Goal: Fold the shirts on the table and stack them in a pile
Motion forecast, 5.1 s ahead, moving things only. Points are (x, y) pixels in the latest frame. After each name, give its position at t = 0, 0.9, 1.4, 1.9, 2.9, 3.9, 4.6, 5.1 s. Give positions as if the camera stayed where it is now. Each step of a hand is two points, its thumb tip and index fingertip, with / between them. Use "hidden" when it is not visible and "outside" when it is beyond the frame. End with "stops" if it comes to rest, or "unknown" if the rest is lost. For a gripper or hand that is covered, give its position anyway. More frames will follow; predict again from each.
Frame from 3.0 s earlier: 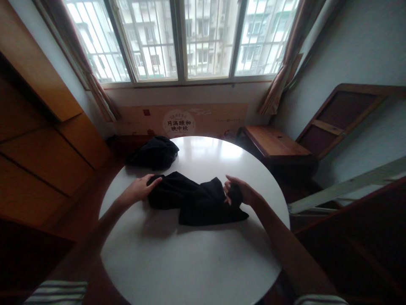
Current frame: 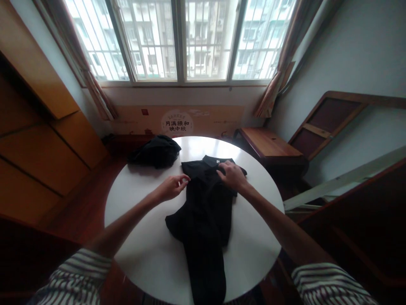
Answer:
black polo shirt with white sleeve stripes: (206, 210) (203, 209) (204, 211) (203, 196) (204, 180) (205, 204) (204, 209) (205, 201)
left hand: (189, 187)/(189, 187) (158, 187)/(163, 187) (205, 179)/(198, 169) (202, 161)/(196, 154) (194, 217)/(199, 218) (160, 223)/(157, 229) (206, 169)/(201, 161) (204, 163)/(201, 158)
right hand: (218, 171)/(218, 167) (248, 185)/(243, 186) (223, 177)/(221, 172) (218, 163)/(217, 157) (207, 241)/(204, 206) (271, 209)/(264, 211) (209, 170)/(207, 163) (214, 176)/(212, 168)

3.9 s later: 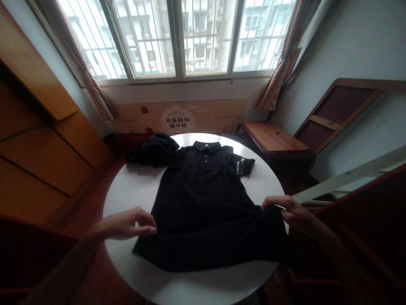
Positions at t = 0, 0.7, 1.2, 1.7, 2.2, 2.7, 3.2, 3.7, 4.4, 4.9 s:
black polo shirt with white sleeve stripes: (204, 203) (205, 207) (205, 200) (205, 194) (205, 204) (205, 207) (205, 202) (204, 200) (207, 195) (211, 201)
left hand: (156, 225)/(153, 231) (206, 166)/(201, 158) (204, 161)/(201, 155) (190, 254)/(195, 236) (177, 251)/(177, 252) (203, 161)/(200, 155) unknown
right hand: (274, 208)/(266, 210) (208, 167)/(207, 160) (214, 174)/(212, 166) (257, 214)/(245, 204) (255, 230)/(260, 237) (204, 159)/(205, 153) (205, 159)/(205, 154) (235, 231)/(230, 206) (290, 244)/(278, 248) (252, 155)/(252, 157)

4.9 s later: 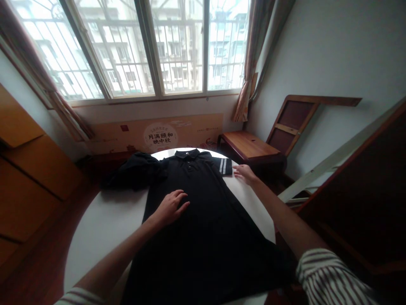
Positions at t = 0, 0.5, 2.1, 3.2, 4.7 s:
right hand: (232, 166)/(232, 167) (235, 156)/(236, 154) (186, 182)/(185, 173) (199, 296)/(188, 288) (278, 270)/(257, 248)

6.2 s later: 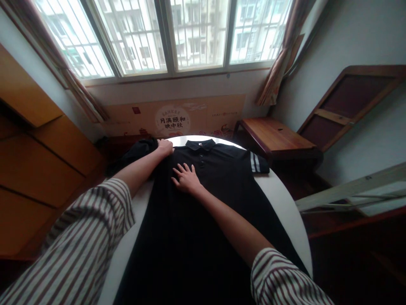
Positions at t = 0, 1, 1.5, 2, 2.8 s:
black polo shirt with white sleeve stripes: (204, 216) (205, 218) (205, 217) (207, 222) (205, 226)
left hand: (174, 149)/(170, 146) (190, 157)/(189, 151) (191, 154)/(188, 149) (190, 203)/(197, 194) outside
right hand: (171, 179)/(173, 169) (207, 156)/(211, 150) (209, 157)/(209, 152) (231, 298)/(214, 257) outside

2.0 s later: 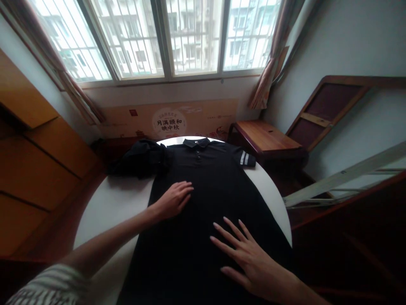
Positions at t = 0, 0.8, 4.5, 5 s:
left hand: (188, 196)/(195, 188) outside/(159, 289) (171, 224)/(177, 220) (170, 224)/(178, 219)
right hand: (225, 271)/(211, 239) (250, 298)/(234, 280) (228, 156)/(227, 154) (229, 141)/(232, 140)

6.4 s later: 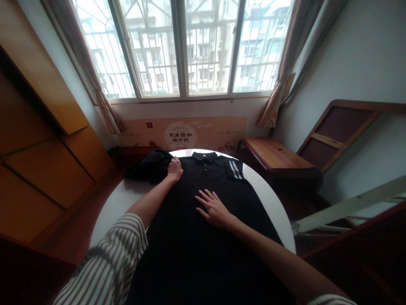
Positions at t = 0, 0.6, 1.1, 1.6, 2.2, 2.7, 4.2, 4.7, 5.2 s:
left hand: (180, 167)/(177, 158) (183, 172)/(183, 160) (188, 166)/(186, 162) (187, 183)/(188, 171) (177, 178)/(188, 167) (172, 157)/(173, 160) (183, 157)/(182, 154) (172, 229)/(173, 231) (139, 296)/(152, 292)

